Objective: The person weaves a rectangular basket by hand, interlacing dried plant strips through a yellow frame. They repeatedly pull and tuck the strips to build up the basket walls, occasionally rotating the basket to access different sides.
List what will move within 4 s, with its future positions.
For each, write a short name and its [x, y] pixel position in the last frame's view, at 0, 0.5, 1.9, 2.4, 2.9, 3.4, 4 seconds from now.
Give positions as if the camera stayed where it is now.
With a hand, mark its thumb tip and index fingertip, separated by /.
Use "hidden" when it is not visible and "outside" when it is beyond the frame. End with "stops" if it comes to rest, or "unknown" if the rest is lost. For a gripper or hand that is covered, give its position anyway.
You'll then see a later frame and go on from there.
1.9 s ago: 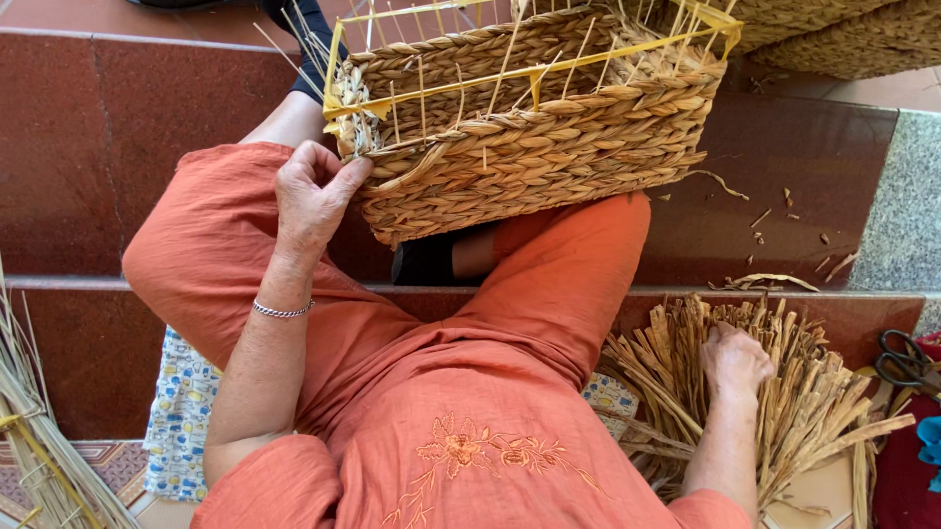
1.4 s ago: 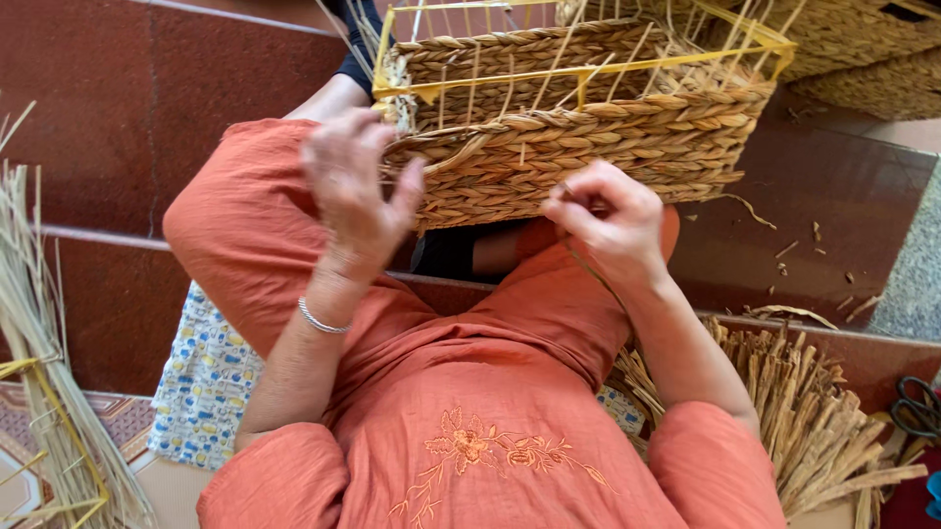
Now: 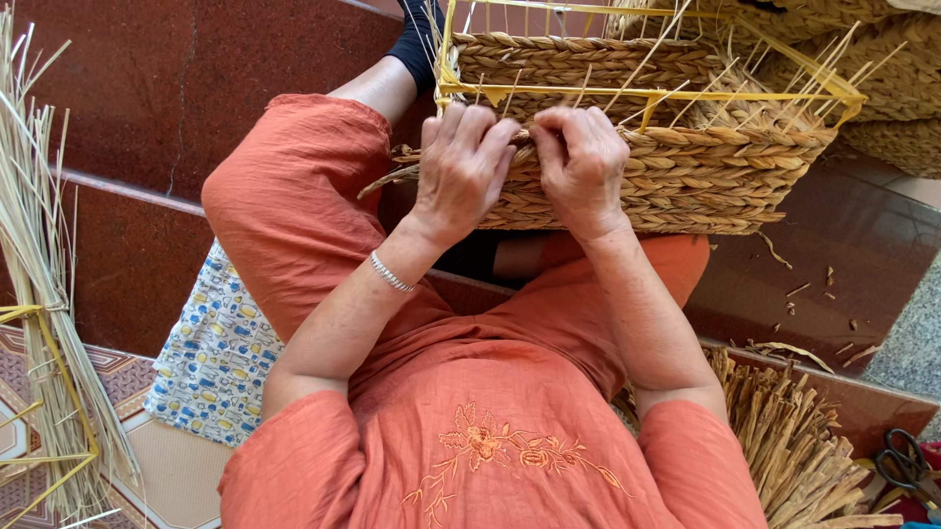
dried brown plant strip: [419, 168] [477, 145] [419, 117] [436, 152] [398, 120] [443, 149] [406, 138]
left hand: [513, 152]/[510, 136] [460, 174]/[452, 160] [462, 154]/[452, 115] [421, 163]/[417, 160] [437, 188]/[418, 133] [427, 163]/[423, 151] [464, 164]/[466, 138]
right hand: [534, 121]/[542, 115] [510, 140]/[501, 123] [502, 135]/[498, 129] [489, 109]/[504, 120] [478, 119]/[470, 114] [478, 154]/[469, 134] [491, 129]/[490, 120]

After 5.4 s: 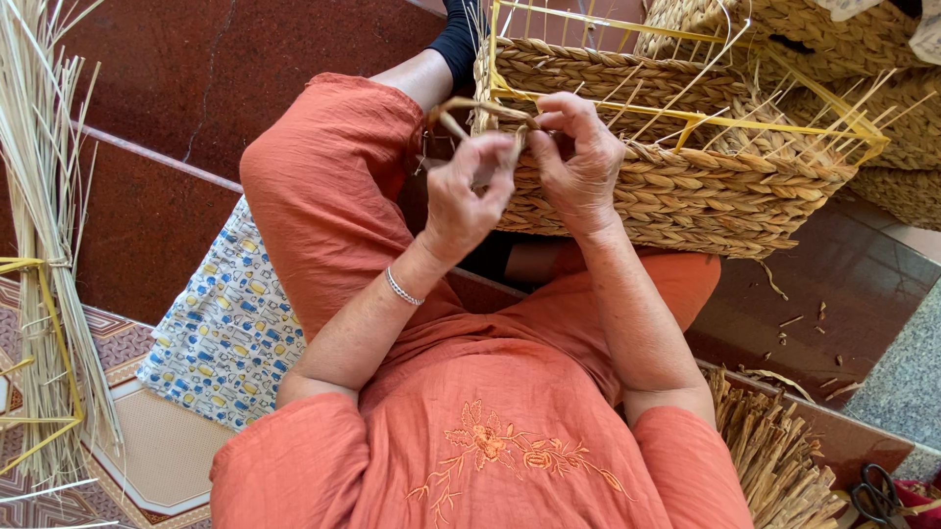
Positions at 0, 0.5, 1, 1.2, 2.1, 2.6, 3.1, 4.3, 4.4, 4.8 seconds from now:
woven basket with yellow frame: [665, 144] [659, 145] [656, 141] [651, 143] [645, 145] [642, 143] [631, 141] [641, 141] stops
dried brown plant strip: [459, 106] [492, 127] [485, 141] [482, 142] [479, 150] [365, 98] [440, 18] [558, 65] [562, 60] [582, 169]
left hand: [505, 158]/[509, 139] [502, 155]/[478, 94] [492, 132]/[489, 115] [484, 121]/[480, 114] [467, 177]/[464, 162] [357, 101]/[324, 86] [435, 86]/[414, 39] [512, 83]/[525, 66] [496, 73]/[510, 64] [476, 102]/[474, 62]
right hand: [525, 118]/[534, 104] [514, 145]/[513, 135] [508, 129]/[513, 128] [505, 117]/[515, 123] [507, 169]/[491, 143] [497, 116]/[509, 96] [496, 97]/[507, 77] [462, 119]/[486, 105] [474, 128]/[490, 103] [628, 125]/[628, 115]

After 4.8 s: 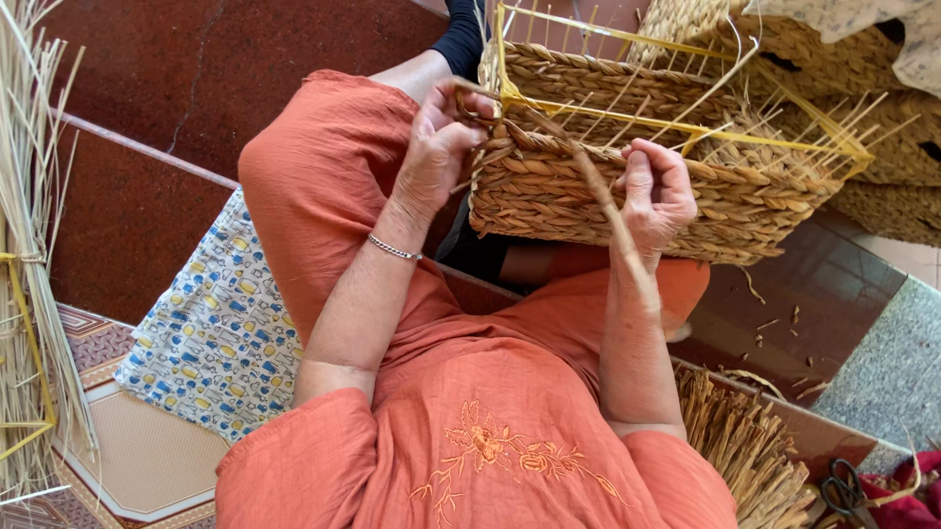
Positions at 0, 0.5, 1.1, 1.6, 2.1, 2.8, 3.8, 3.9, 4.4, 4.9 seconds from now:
woven basket with yellow frame: [654, 150] [662, 149] [642, 143] [639, 147] [635, 145] [640, 146] [636, 176] [665, 181] [666, 251] [682, 264]
dried brown plant strip: [591, 176] [401, 77] [277, 71] [418, 102] [378, 77] [400, 91] hidden hidden hidden hidden
left hand: [488, 106]/[488, 66] [305, 25]/[340, 53] [162, 59]/outside [483, 154]/[468, 143] [478, 114]/[471, 112] [488, 133]/[484, 129] [492, 171]/[457, 95] [520, 181]/[479, 79] [515, 273]/[511, 197] [517, 243]/[527, 234]
right hand: [636, 134]/[637, 125] [664, 136]/[664, 126] [507, 114]/[506, 108] [502, 118]/[500, 111] [505, 124]/[505, 111] [505, 122]/[505, 111] [780, 164]/[828, 203] [860, 206]/[911, 249] [798, 318]/[816, 303] [783, 322]/[800, 318]

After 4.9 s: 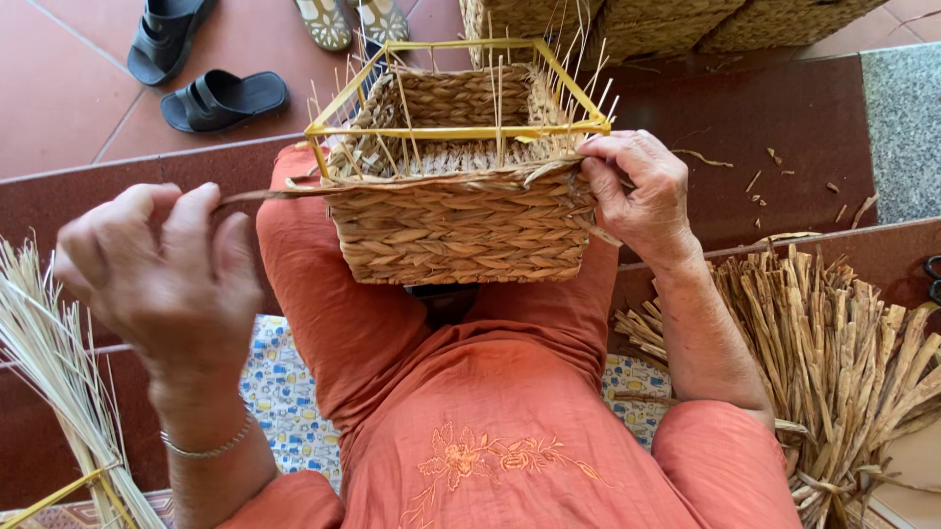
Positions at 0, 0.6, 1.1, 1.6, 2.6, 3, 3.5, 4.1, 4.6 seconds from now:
woven basket with yellow frame: [459, 169] [455, 170] [453, 168] [455, 165] [462, 157] [465, 160] [462, 156] [448, 161] [448, 151]
long dried brown plant strip: hidden hidden hidden hidden hidden hidden [649, 289] [220, 242] [333, 184]
left hand: [258, 219]/[236, 206] [513, 231]/[525, 192] [557, 147]/[554, 127] [521, 213]/[511, 164] [497, 187]/[491, 179] [496, 186]/[490, 178] [548, 249]/[545, 214] [85, 178]/[96, 155] [503, 169]/[497, 146]
right hand: [581, 159]/[585, 147] [569, 162]/[580, 153] [583, 158]/[584, 146] [565, 166]/[557, 153] [703, 295]/[726, 284] [699, 299]/[717, 298] [595, 266]/[623, 258] [553, 175]/[563, 145] [549, 164]/[561, 140]

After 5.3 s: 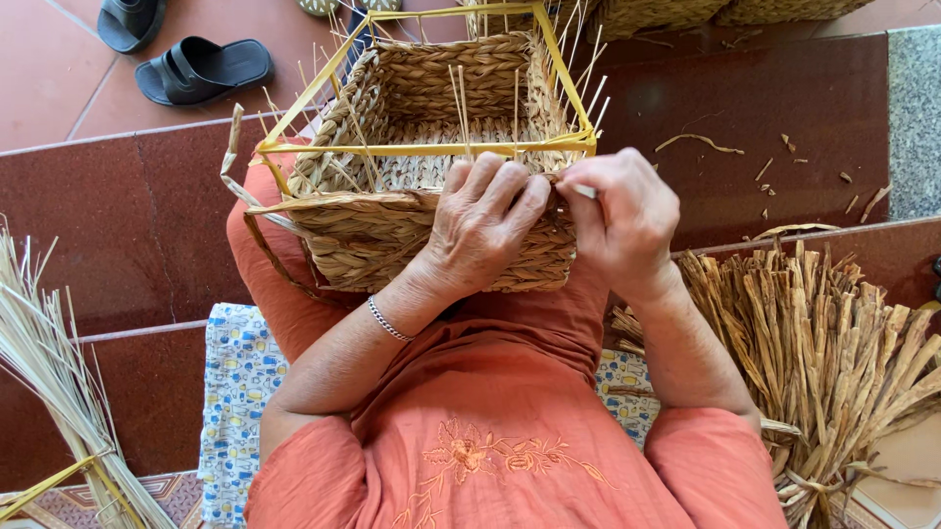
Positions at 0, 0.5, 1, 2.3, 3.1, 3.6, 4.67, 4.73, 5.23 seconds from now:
woven basket with yellow frame: [435, 162] [429, 167] [424, 165] [424, 165] [420, 168] [425, 162] [433, 144] [434, 142] [424, 136]
long dried brown plant strip: [324, 203] [320, 206] [315, 204] [410, 224] [392, 253] [249, 203] [448, 308] [451, 307] [509, 267]
left hand: [533, 205]/[544, 173] [455, 244]/[461, 223] [489, 228]/[510, 191] [418, 221]/[414, 213] [391, 268]/[374, 251] [93, 188]/[87, 182] [410, 76]/[427, 58] [437, 92]/[452, 69] [450, 89]/[440, 102]
right hand: [557, 178]/[572, 176] [554, 172]/[535, 161] [539, 178]/[535, 160] [521, 161]/[527, 163] [525, 193]/[502, 172] [514, 200]/[515, 189] [501, 226]/[509, 209] [497, 227]/[509, 211] [516, 231]/[532, 212]

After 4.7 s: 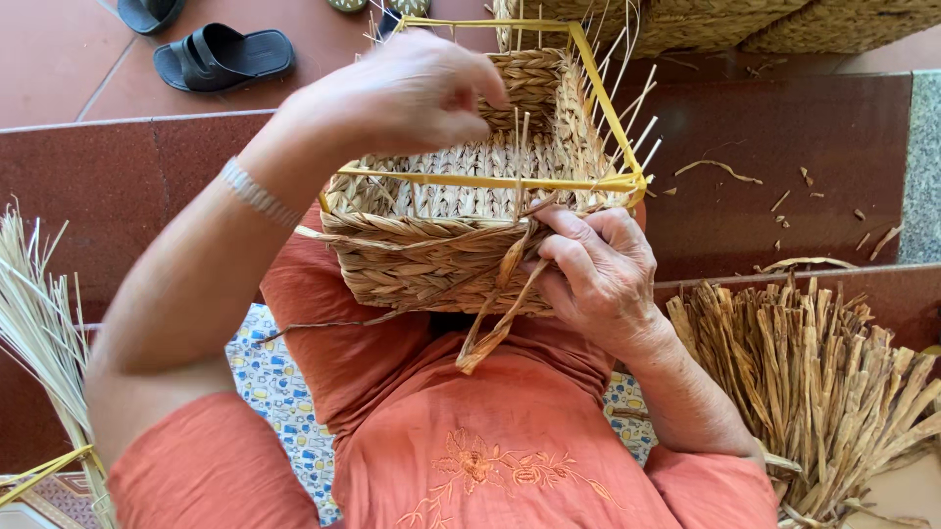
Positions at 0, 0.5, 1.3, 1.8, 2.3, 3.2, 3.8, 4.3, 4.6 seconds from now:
woven basket with yellow frame: [482, 176] [476, 176] [481, 176] [476, 175] [463, 185] [479, 180] [471, 190] [473, 185] [476, 177]
long dried brown plant strip: [482, 338] [540, 299] [545, 218] [487, 203] [459, 192] [723, 248] [584, 221] [577, 224] [570, 224]
left hand: [484, 121]/[500, 98] [489, 111]/[477, 122] [519, 192]/[526, 195] [427, 186]/[441, 188] [455, 170]/[447, 191] [459, 221]/[443, 198] [485, 222]/[498, 196] [479, 224]/[480, 199] [466, 183]/[456, 154]
right hand: [532, 260]/[549, 248] [555, 268]/[575, 253] [537, 239]/[560, 210] [561, 233]/[544, 214] [467, 228]/[441, 191] outside/[897, 303] [761, 279]/[731, 289] [555, 86]/[547, 66] [464, 203]/[446, 194]

